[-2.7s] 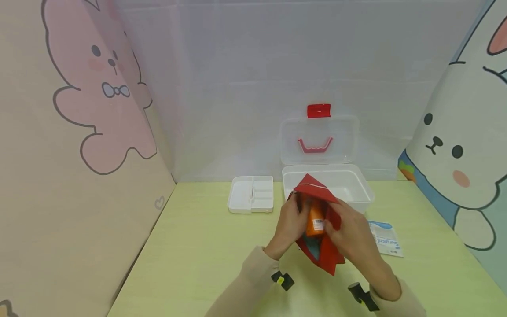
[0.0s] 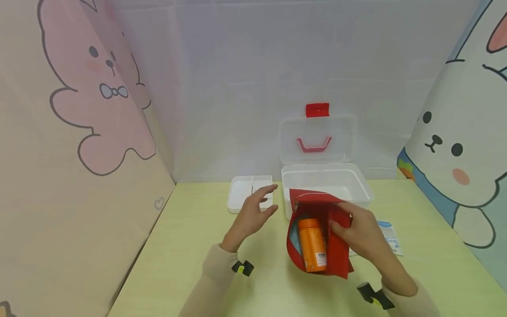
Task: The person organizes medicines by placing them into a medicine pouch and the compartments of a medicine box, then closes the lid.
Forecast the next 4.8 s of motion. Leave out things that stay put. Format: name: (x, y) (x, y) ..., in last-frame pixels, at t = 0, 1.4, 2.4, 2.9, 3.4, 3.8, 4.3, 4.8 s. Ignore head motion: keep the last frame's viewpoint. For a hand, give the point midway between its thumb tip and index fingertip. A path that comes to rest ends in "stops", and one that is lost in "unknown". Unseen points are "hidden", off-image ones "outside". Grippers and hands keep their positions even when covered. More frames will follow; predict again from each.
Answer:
red zippered medicine pouch: (319, 233) (326, 253) (325, 247) (310, 234) (296, 218) (283, 206) (284, 203) (299, 193)
orange medicine bottle: (312, 245) (321, 272) (331, 263) (324, 252) (310, 229) (298, 210) (291, 203) (304, 196)
left hand: (277, 197) (293, 224) (283, 209) (270, 200) (251, 191) (235, 185) (236, 185) (246, 193)
right hand: (329, 215) (325, 222) (321, 220) (320, 223) (325, 218) (320, 226) (320, 212) (341, 195)

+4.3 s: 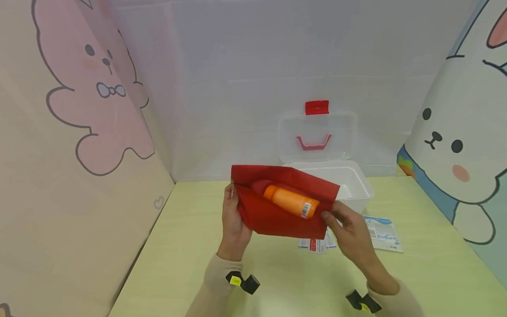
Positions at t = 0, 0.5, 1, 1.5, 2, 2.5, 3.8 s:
red zippered medicine pouch: (284, 202) (299, 192) (308, 195) (308, 196) (305, 196) (298, 203) (289, 212)
orange medicine bottle: (292, 202) (305, 195) (315, 196) (315, 197) (313, 194) (311, 196) (306, 199)
left hand: (236, 184) (246, 192) (257, 195) (261, 199) (256, 201) (257, 198) (263, 201)
right hand: (320, 210) (342, 193) (356, 190) (356, 189) (354, 187) (349, 188) (329, 194)

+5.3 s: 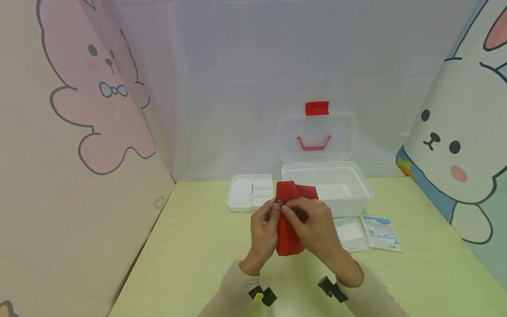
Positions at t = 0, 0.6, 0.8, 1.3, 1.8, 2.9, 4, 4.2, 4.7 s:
red zippered medicine pouch: (292, 217) (293, 220) (293, 220) (292, 219) (292, 218) (294, 212) (292, 209) stops
left hand: (283, 203) (284, 205) (285, 206) (281, 205) (274, 203) (258, 201) (249, 200) (247, 199) (244, 198)
right hand: (283, 210) (290, 212) (293, 212) (305, 210) (311, 209) (336, 203) (346, 201) (350, 201) (351, 200)

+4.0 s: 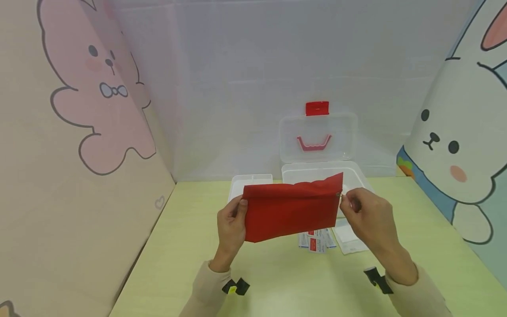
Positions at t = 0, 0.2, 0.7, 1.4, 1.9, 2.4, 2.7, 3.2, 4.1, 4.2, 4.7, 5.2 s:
red zippered medicine pouch: (292, 209) (290, 208) (290, 206) (286, 217) (284, 217) (284, 217) (287, 215) (296, 213) (306, 206) (306, 203) (322, 189) (332, 185)
left hand: (249, 199) (247, 199) (245, 198) (248, 201) (249, 200) (246, 197) (246, 195) (250, 196) (258, 197) (258, 195) (273, 189) (290, 192)
right hand: (346, 200) (351, 200) (352, 200) (341, 206) (335, 198) (320, 202) (325, 198) (334, 192) (350, 178) (349, 174) (354, 158) (354, 153)

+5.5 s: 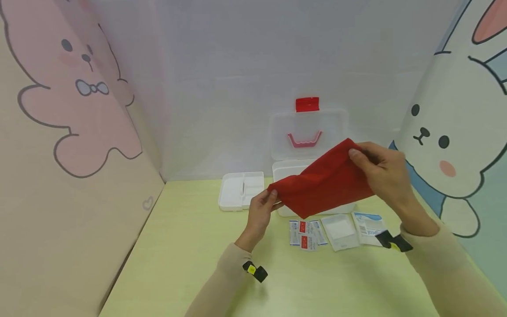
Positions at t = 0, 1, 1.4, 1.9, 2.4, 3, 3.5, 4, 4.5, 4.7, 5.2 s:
red zippered medicine pouch: (325, 183) (327, 160) (326, 161) (322, 171) (319, 178) (316, 181) (316, 184) (316, 185) (313, 185) (312, 186) (310, 187)
left hand: (280, 190) (279, 152) (283, 150) (283, 160) (282, 169) (280, 170) (282, 172) (283, 173) (279, 176) (279, 176) (280, 171)
right hand: (348, 150) (368, 135) (366, 139) (358, 151) (352, 159) (349, 167) (349, 170) (348, 173) (345, 175) (343, 173) (345, 169)

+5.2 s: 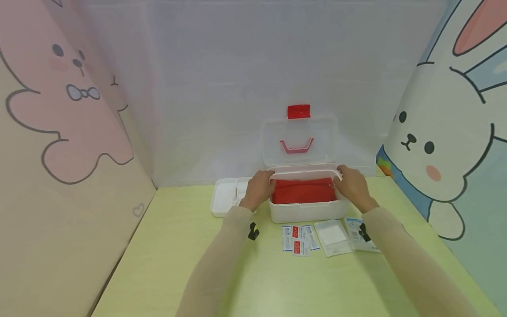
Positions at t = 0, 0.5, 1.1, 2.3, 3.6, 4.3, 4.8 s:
white compartment tray: (232, 196) (232, 196) (232, 196) (232, 196) (233, 196) (225, 191) (226, 180)
left hand: (273, 176) (270, 174) (254, 172) (211, 181) (210, 202) (200, 196) (200, 190)
right hand: (336, 174) (340, 166) (322, 160) (242, 187) (255, 201) (249, 194) (256, 184)

